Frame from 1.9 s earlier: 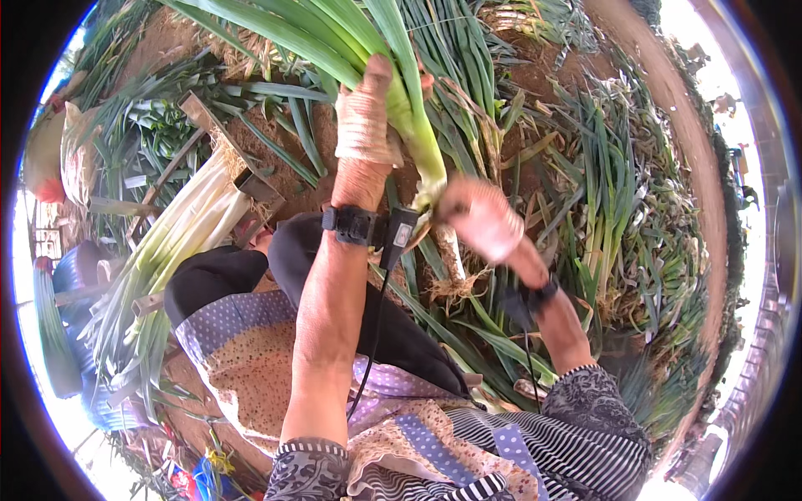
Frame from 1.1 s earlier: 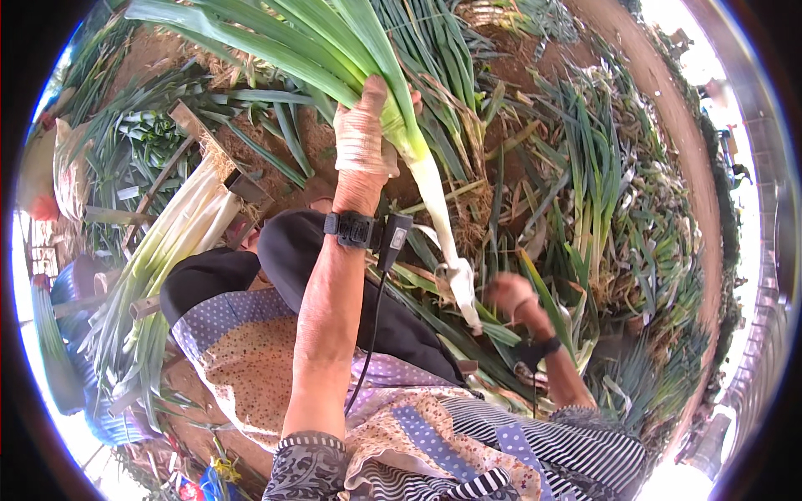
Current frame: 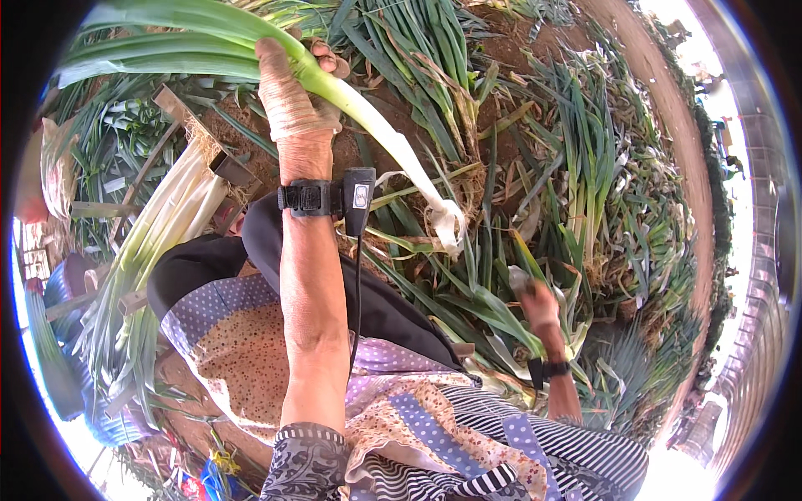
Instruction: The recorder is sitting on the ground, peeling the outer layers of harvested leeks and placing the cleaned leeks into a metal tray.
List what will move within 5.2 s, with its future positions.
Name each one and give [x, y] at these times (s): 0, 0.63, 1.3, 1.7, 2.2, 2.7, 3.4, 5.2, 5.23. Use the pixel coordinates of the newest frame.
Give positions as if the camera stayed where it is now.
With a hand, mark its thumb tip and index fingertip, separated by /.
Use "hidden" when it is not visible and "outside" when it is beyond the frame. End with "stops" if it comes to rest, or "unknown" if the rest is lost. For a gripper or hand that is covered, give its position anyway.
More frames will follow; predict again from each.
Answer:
long leek with smooth green leaves: [320, 83] [322, 103] [330, 117] [335, 111] [320, 100] [305, 106] [359, 112] [330, 91] [328, 89]
left hand: [259, 41]/[296, 38] [263, 35]/[319, 20] [277, 47]/[336, 36] [259, 42]/[320, 38] [256, 24]/[295, 44] [257, 38]/[266, 56] [319, 38]/[334, 59] [262, 46]/[300, 53] [262, 44]/[298, 52]
right hand: [520, 293]/[527, 282] [451, 212]/[452, 207] [453, 223]/[444, 213] [473, 254]/[485, 235] [424, 244]/[436, 220] [510, 315]/[519, 304] [512, 239]/[451, 277] [463, 242]/[481, 214] [461, 246]/[474, 222]

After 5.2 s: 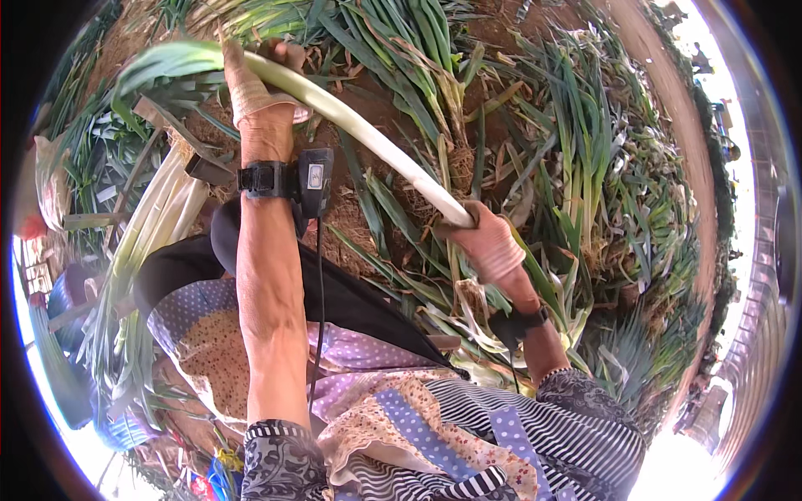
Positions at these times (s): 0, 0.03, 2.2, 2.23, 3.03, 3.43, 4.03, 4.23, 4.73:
long leek with smooth green leaves: [288, 81] [286, 80] [272, 97] [271, 97] [288, 94] [280, 101] [283, 102] stops
left hand: [222, 47]/[259, 48] [221, 45]/[257, 47] [222, 51]/[230, 63] [223, 50]/[230, 63] [231, 27]/[245, 39] [181, 53]/[233, 50] [190, 50]/[239, 46] [195, 48]/[244, 50] [196, 48]/[239, 27]
right hand: [443, 227]/[462, 197] [440, 232]/[454, 205] [405, 191]/[398, 156] [409, 195]/[397, 163] [470, 236]/[490, 199] [420, 235]/[418, 183] [420, 247]/[417, 200] [422, 246]/[420, 200] [413, 244]/[418, 192]

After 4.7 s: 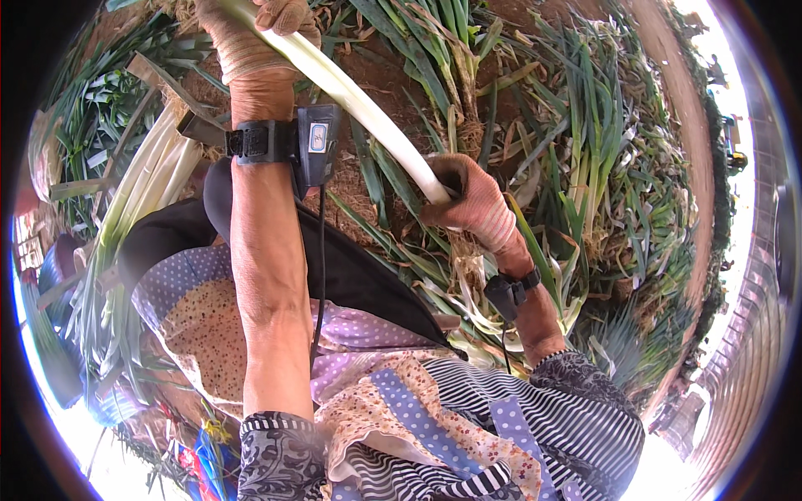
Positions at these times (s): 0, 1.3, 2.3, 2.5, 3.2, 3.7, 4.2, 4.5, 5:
long leek with smooth green leaves: [298, 50] [302, 54] [294, 56] [293, 57] [303, 53] [306, 33] [275, 17] [238, 18] [69, 208]
left hand: outside outside/[239, 3] outside/[237, 11] outside/[234, 14] outside/[235, 6] outside/[268, 5] outside/[224, 3] [165, 20]/[170, 22] [31, 272]/[40, 261]
right hand: [422, 218]/[430, 163] [551, 231]/[540, 196] [430, 213]/[435, 173] [435, 206]/[434, 179] [474, 249]/[472, 244] [369, 122]/[402, 93] [505, 295]/[509, 294] [506, 261]/[525, 248] [481, 262]/[491, 249]

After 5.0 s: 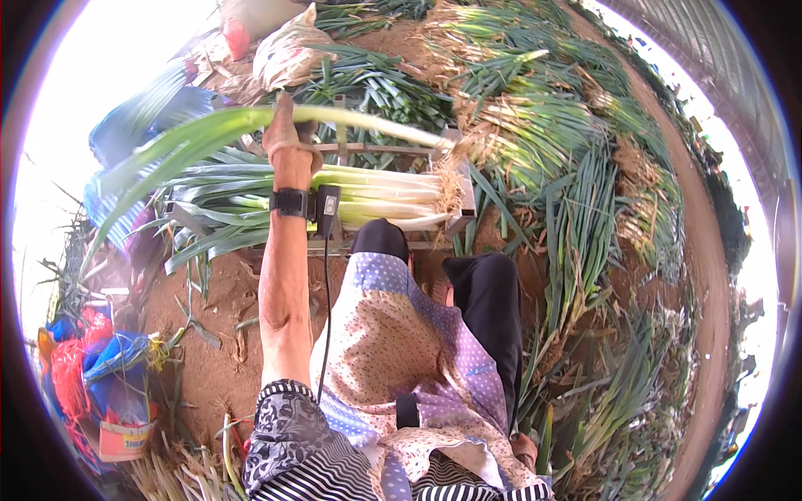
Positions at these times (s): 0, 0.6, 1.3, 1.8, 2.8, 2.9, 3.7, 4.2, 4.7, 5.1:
long leek with smooth green leaves: [294, 114] [303, 181] [299, 185] [310, 182] stops
leek with blemished leaves: hidden hidden hidden hidden [585, 302] [585, 302] [591, 276] [619, 330] [618, 310] [612, 287]
left hand: [285, 94]/[290, 103] [298, 167]/[305, 173] [316, 186]/[314, 183] [575, 216]/[572, 219] [573, 236]/[569, 243] [574, 235]/[569, 240] [575, 245]/[572, 253] [582, 321]/[578, 335] [604, 319]/[608, 304] [600, 283]/[601, 270]
right hand: [503, 439]/[513, 436] [509, 425]/[514, 419] [510, 427]/[507, 419] [503, 383]/[511, 380] [532, 381]/[532, 387] [524, 362]/[527, 364] [556, 336]/[549, 329] [560, 480]/[575, 466] [540, 394]/[549, 393] [542, 367]/[549, 365]

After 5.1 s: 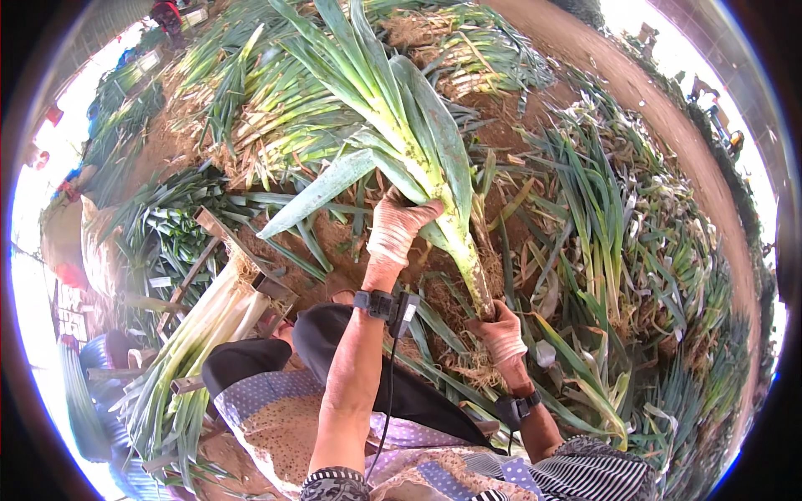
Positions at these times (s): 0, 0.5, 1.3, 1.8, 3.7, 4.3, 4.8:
leek with blemished leaves: [441, 207] [436, 175] [408, 240] [409, 226] [381, 211] [352, 222] [399, 218]
left hand: [438, 200]/[430, 182] [417, 215]/[431, 216] [372, 184]/[406, 176] [375, 195]/[404, 180] [371, 192]/[389, 182] [316, 201]/[345, 196] [436, 217]/[427, 212]
right hand: [468, 322]/[475, 310] [457, 254]/[468, 243] [477, 345]/[490, 323] [414, 220]/[424, 202] [554, 333]/[558, 336] [454, 297]/[472, 258] [445, 309]/[459, 294]

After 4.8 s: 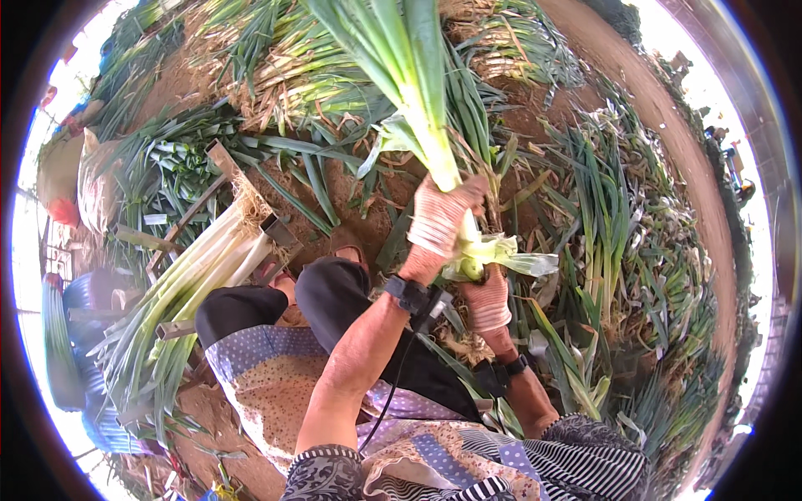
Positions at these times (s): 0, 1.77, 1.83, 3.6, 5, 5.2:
leek with blemished leaves: [445, 175] [419, 185] [413, 182] [363, 189] [402, 192] [403, 196]
left hand: [476, 182]/[466, 177] [388, 148]/[428, 146] [389, 137]/[415, 138] [294, 113]/[329, 129] [339, 122]/[362, 142] [344, 130]/[369, 140]
right hand: [459, 278]/[475, 266] [460, 283]/[481, 259] [451, 285]/[469, 260] [451, 289]/[441, 273] [521, 338]/[563, 304] [504, 334]/[530, 314]

